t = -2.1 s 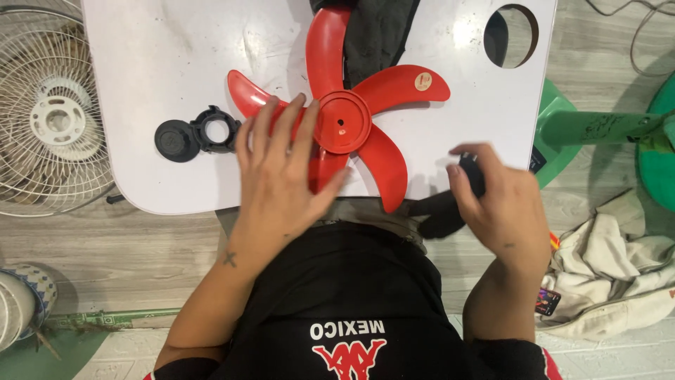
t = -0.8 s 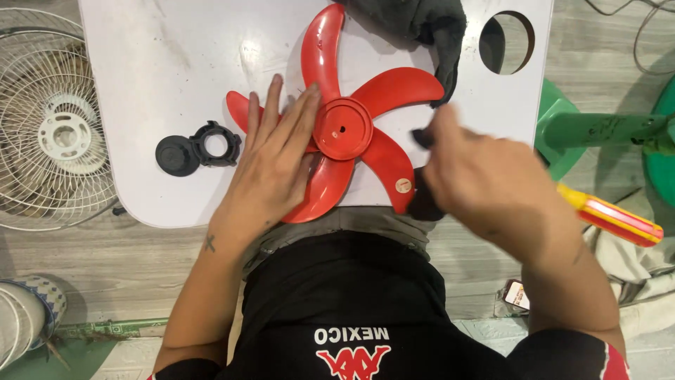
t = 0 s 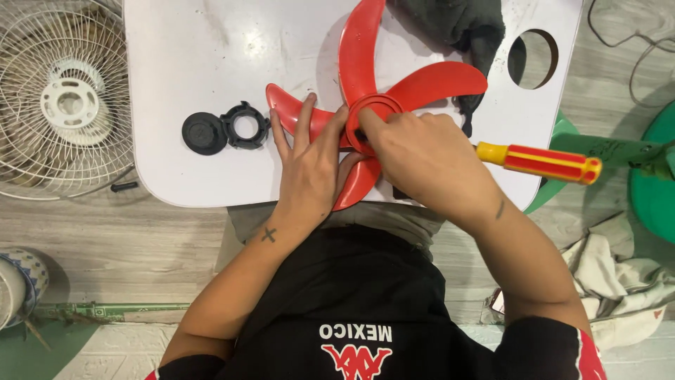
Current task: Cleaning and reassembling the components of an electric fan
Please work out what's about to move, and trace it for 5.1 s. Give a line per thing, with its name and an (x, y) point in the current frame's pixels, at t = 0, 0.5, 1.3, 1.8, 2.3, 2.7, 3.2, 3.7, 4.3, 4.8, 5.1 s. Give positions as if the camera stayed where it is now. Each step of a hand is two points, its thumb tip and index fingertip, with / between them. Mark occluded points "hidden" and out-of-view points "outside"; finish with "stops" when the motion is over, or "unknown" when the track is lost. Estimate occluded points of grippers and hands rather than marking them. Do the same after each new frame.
red five-blade fan propeller: (376, 123) (377, 126) (381, 128) (381, 128) (381, 128) (381, 129) (386, 133) stops
small black rag: (399, 192) (404, 185) (410, 178) (440, 176) (417, 196) (433, 179) (433, 107) (431, 122) (428, 139) (438, 107) (441, 105)
red and yellow screwdriver handle: (541, 163) (551, 129) (589, 85) (580, 192) (579, 212) (636, 162) (600, 77) (549, 35) (554, 63) (587, 94) (579, 93)
metal screwdriver shaft: (474, 149) (477, 130) (495, 112) (519, 129) (546, 147) (570, 164) (515, 106) (474, 89) (491, 103) (506, 114) (500, 114)
left hand: (358, 153)/(343, 111) (356, 154)/(346, 111) (358, 155)/(349, 106) (373, 182)/(359, 129) (350, 175)/(359, 163) (379, 193)/(356, 109) (383, 200)/(361, 115) (385, 197)/(360, 115) (386, 202)/(358, 116) (386, 196)/(365, 118) (384, 197)/(364, 116)
right hand: (382, 140)/(387, 129) (383, 137)/(385, 129) (407, 144)/(407, 147) (434, 172)/(432, 156) (421, 193)/(416, 181) (449, 178)/(444, 170) (434, 144)/(442, 150) (415, 146)/(424, 148) (420, 155)/(408, 149) (424, 156)/(413, 147) (417, 158)/(409, 150)

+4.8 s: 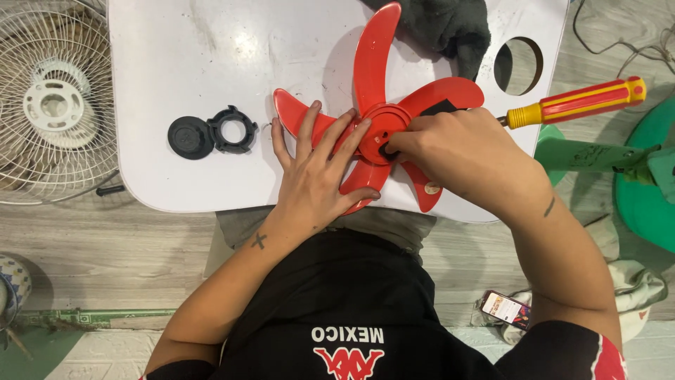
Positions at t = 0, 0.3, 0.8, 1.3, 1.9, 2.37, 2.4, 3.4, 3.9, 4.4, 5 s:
red five-blade fan propeller: (385, 134) (384, 135) (385, 136) (385, 136) (385, 136) (377, 125) stops
small black rag: (435, 112) (438, 109) (434, 153) (434, 210) (465, 238) (467, 214) (469, 213) (461, 155) (473, 121) (474, 124) (470, 128)
red and yellow screwdriver handle: (579, 102) (571, 101) (559, 123) (577, 184) (578, 247) (578, 288) (583, 290) (518, 239) (548, 213) (539, 218) (507, 226)
metal screwdriver shaft: (501, 120) (495, 120) hidden hidden hidden hidden hidden hidden (502, 183) (496, 188) hidden
left hand: (382, 198)/(363, 121) (380, 199)/(362, 118) (382, 190)/(379, 159) (359, 184)/(358, 187) (366, 168)/(366, 120) (399, 156)/(407, 91) (398, 155)/(407, 90) (391, 164)/(409, 83) (394, 168)/(407, 84) (395, 168)/(408, 83) (396, 162)/(407, 82)
right hand: (420, 160)/(410, 150) (413, 161)/(406, 153) (418, 179)/(409, 169) (438, 219)/(431, 205) (476, 239)/(474, 223) (471, 227)/(472, 204) (471, 225)/(471, 201) (411, 171)/(406, 152) (429, 136)/(428, 118) (431, 138)/(430, 122) (425, 140)/(427, 116)

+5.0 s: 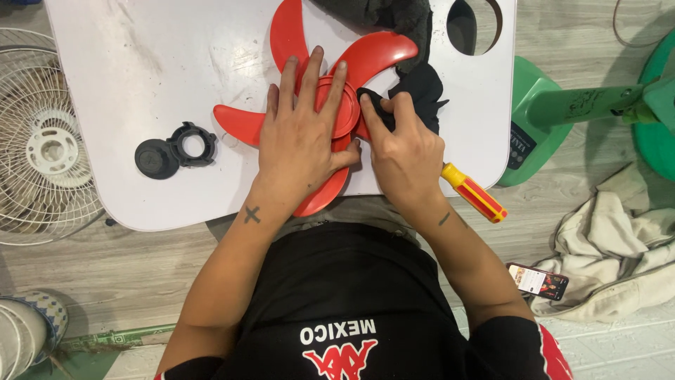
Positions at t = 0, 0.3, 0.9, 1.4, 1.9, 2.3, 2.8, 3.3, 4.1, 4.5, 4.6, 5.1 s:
red five-blade fan propeller: (329, 108) (331, 108) (329, 112) (324, 108) (317, 112) (327, 145) (329, 134) (328, 119) (311, 118) stops
small black rag: (418, 95) (417, 109) (430, 146) (470, 164) (442, 168) (441, 164) (446, 170) (424, 137) (415, 159) (394, 157) (391, 156) (411, 164)
red and yellow screwdriver handle: (475, 193) (475, 211) (535, 225) hidden hidden hidden hidden (545, 187) hidden hidden hidden hidden
left hand: (358, 144)/(342, 62) (360, 144)/(343, 63) (348, 153)/(343, 70) (334, 150)/(345, 65) (329, 158)/(343, 83) (328, 193)/(361, 103) (330, 179)/(361, 94) (329, 155)/(361, 81) (411, 181)/(415, 159) (376, 152)/(383, 144) (376, 149)/(380, 139) (417, 181)/(421, 163)
right hand: (375, 118)/(368, 92) (375, 136)/(370, 108) (416, 165)/(418, 143) (486, 167)/(503, 146) (455, 176)/(468, 155) (453, 179)/(465, 159) (462, 186)/(471, 164) (397, 179)/(377, 154) (415, 174)/(414, 165) (430, 165)/(427, 150) (425, 166)/(423, 157) (436, 176)/(430, 163)

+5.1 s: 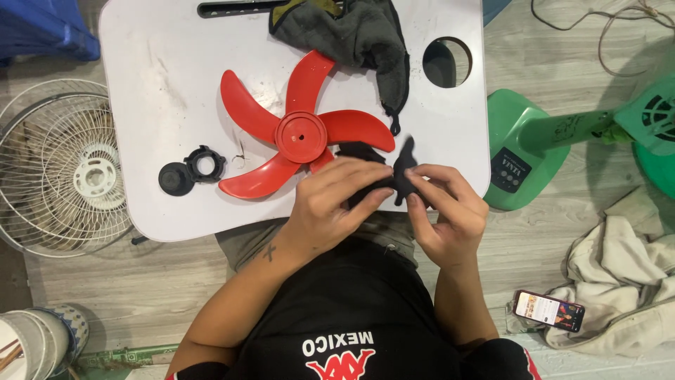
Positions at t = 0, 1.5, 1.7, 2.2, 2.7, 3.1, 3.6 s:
small black rag: (385, 174) (403, 176) (398, 180) (391, 180) (384, 180) (327, 192) (283, 182)
red and yellow screwdriver handle: hidden hidden hidden hidden (447, 215) (402, 212) (391, 108)
metal screwdriver shaft: hidden hidden hidden hidden hidden (332, 195) (309, 211)
left hand: (389, 188)/(391, 172) (402, 189)/(406, 173) (401, 188)/(408, 175) (392, 225)/(401, 195) (380, 193)/(372, 214) (275, 172)/(263, 184) (247, 182)/(257, 191)
right hand: (410, 186)/(404, 174) (406, 189)/(409, 155) (403, 182)/(403, 163) (385, 190)/(394, 168) (370, 202)/(368, 189) (391, 214)/(395, 186) (392, 125)/(390, 91)

